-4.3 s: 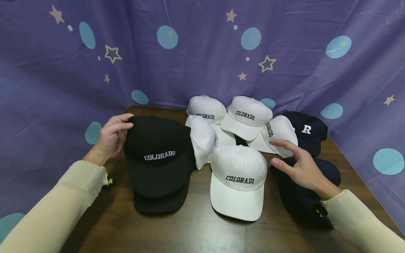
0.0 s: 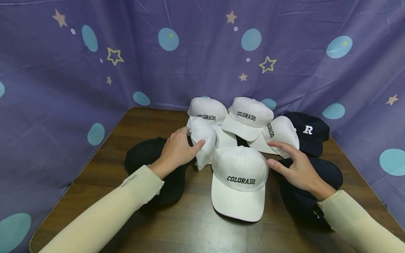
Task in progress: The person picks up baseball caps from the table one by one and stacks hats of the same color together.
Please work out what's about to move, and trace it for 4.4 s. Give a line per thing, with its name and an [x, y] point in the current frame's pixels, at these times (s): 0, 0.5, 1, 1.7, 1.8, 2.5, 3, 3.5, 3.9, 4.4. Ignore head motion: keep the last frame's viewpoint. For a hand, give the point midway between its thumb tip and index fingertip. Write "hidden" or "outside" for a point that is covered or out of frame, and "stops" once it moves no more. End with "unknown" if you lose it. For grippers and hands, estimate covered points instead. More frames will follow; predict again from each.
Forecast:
white COLORADO cap: [208, 141] [208, 141] [208, 144] [205, 128] [207, 124] [214, 117] [228, 134] [235, 156] [234, 167] [237, 178]
left hand: [192, 135] [191, 137] [192, 131] [196, 111] [196, 108] [201, 93] [218, 106] [234, 126] [241, 141] [243, 147]
right hand: [264, 153] [266, 152] [267, 152] [271, 153] [272, 153] [277, 154] [279, 160] [280, 160] stops

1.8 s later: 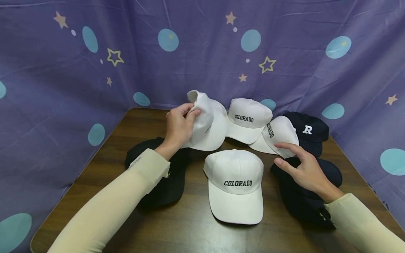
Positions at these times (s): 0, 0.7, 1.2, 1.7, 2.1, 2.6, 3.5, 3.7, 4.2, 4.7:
white COLORADO cap: [207, 124] [213, 117] [227, 134] [234, 156] [234, 167] [237, 178] [235, 187] [232, 186] [225, 179] [223, 177]
left hand: [195, 108] [200, 94] [218, 106] [234, 126] [240, 141] [243, 147] [241, 172] [238, 170] [228, 164] [226, 162]
right hand: [271, 153] [276, 154] [278, 159] [279, 160] [280, 159] stops

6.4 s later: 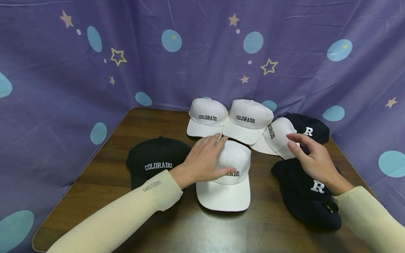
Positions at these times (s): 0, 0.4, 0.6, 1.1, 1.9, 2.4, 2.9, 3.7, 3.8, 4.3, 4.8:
white COLORADO cap: [277, 138] [277, 138] [277, 138] [277, 138] [276, 138] [278, 136] [290, 130] [295, 124] [292, 123] [277, 121] [259, 129]
left hand: [226, 153] [222, 149] [219, 147] [210, 143] [207, 143] [207, 142] [203, 141] [198, 139] [197, 138] [192, 138] [189, 139]
right hand: [283, 140] [288, 127] [292, 122] [290, 125] [290, 135] [292, 131] [296, 111] [309, 102] [308, 101] [299, 99] [286, 105]

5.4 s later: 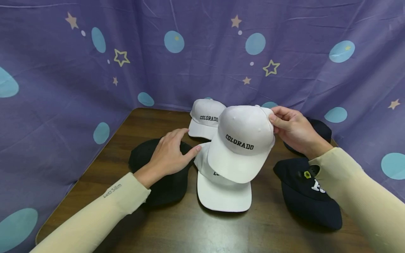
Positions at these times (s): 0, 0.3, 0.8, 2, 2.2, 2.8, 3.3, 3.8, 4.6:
white COLORADO cap: [241, 143] [233, 151] [227, 164] [222, 177] stops
right hand: [264, 117] [253, 125] [241, 134] [219, 163] [218, 163] [217, 161] [223, 149] [247, 122] [255, 112]

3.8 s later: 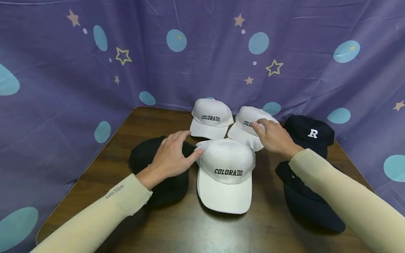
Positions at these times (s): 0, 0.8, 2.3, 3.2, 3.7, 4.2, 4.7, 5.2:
white COLORADO cap: [249, 127] [250, 127] [256, 133] [267, 124] [268, 115] [263, 111] [248, 126] [235, 145]
left hand: [192, 141] [194, 144] [195, 149] [187, 151] [189, 144] unknown
right hand: [250, 123] [258, 113] [269, 127] [274, 105] [282, 93] [282, 88] [267, 100] [252, 118]

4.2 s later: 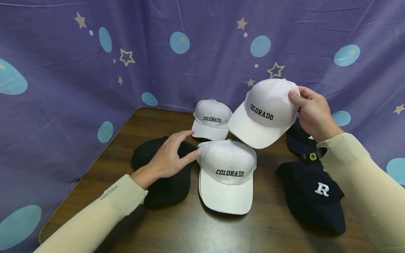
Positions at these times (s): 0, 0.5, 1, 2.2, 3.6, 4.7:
white COLORADO cap: [265, 113] [250, 127] [237, 146] [227, 180] [226, 178] [227, 175]
right hand: [284, 90] [269, 102] [254, 119] [239, 154] [222, 159] [222, 155]

